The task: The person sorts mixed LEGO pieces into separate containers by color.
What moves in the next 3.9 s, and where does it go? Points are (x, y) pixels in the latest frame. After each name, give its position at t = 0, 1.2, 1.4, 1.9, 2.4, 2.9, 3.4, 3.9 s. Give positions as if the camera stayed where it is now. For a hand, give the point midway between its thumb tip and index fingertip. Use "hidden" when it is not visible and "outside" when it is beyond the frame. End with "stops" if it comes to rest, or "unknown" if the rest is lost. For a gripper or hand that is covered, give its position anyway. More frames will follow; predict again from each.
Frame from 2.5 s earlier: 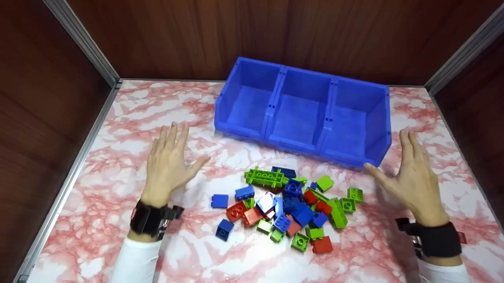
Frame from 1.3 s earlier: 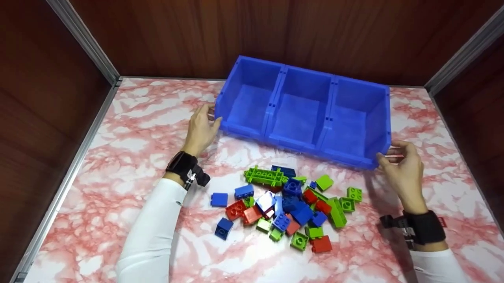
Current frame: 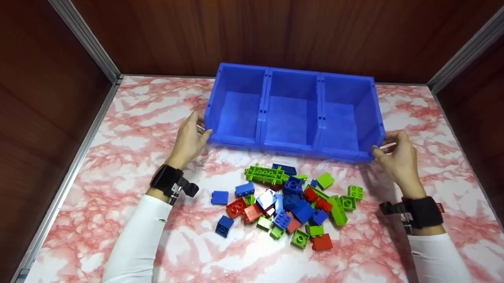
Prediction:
blue three-compartment bin: (293, 113) (280, 118) stops
left hand: (213, 124) (201, 139) (200, 139) (199, 134) (197, 127) stops
right hand: (383, 140) (373, 142) (373, 142) (375, 138) (343, 150) (296, 177) (297, 186) (297, 177)

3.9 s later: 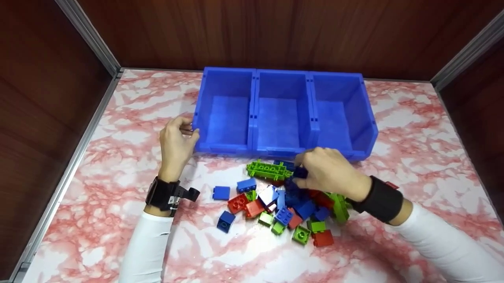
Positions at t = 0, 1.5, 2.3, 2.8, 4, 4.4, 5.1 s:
dark blue square brick: (300, 172) (324, 116) (326, 125) stops
green square brick: (327, 177) (327, 177) (327, 177) (327, 177) (328, 178) (328, 171) (292, 134)
right hand: (300, 173) (326, 123) (335, 116) (323, 168) (326, 181) (324, 175) (291, 136)

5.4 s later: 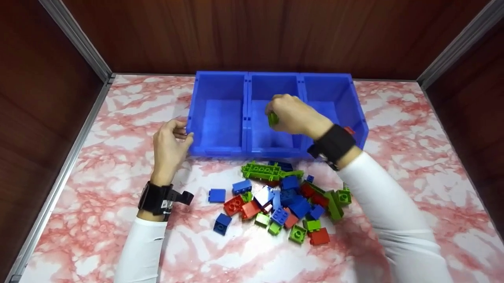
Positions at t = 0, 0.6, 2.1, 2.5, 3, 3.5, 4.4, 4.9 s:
green square brick: (273, 119) hidden (269, 134) stops
long green chassis piece: (261, 171) (261, 171) (261, 171) (261, 171) (257, 171) (258, 171) (270, 126) (264, 116)
right hand: (275, 120) (270, 129) (267, 140) (263, 164) (264, 169) (265, 170) (276, 129) (273, 117)

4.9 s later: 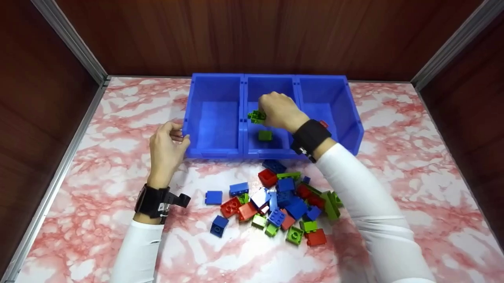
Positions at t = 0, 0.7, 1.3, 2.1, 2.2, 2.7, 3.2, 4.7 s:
green square brick: (346, 187) (346, 187) (346, 187) (346, 187) (346, 187) (346, 187) (346, 187) (351, 177)
right hand: (269, 119) (266, 116) (268, 118) (272, 114) (275, 119) (312, 151) (342, 175) (345, 183)

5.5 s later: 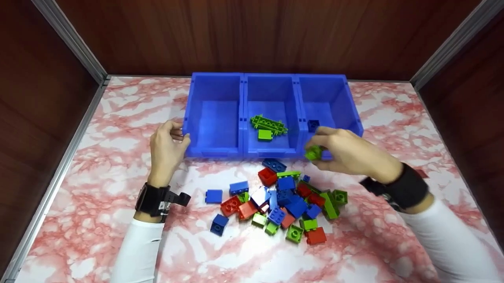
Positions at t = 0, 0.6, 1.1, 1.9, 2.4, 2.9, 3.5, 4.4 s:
green square brick: (314, 153) (265, 130) (255, 133) (257, 139) stops
right hand: (313, 156) (264, 133) (262, 136) (259, 138) (257, 135) (298, 162) (339, 187) (343, 196)

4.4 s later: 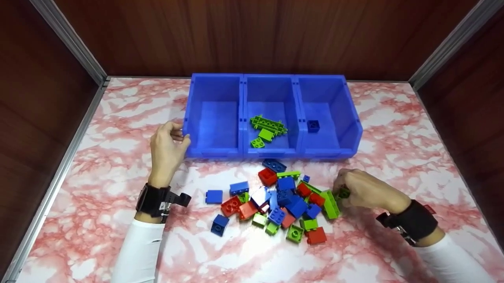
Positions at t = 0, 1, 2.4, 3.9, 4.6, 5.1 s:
green square brick: (343, 192) (298, 147) hidden (275, 143) stops
long green brick: (330, 204) (330, 204) (330, 204) (330, 204) (330, 203) (335, 195)
right hand: (343, 196) (295, 151) (277, 136) (329, 190) (331, 200) (334, 190)

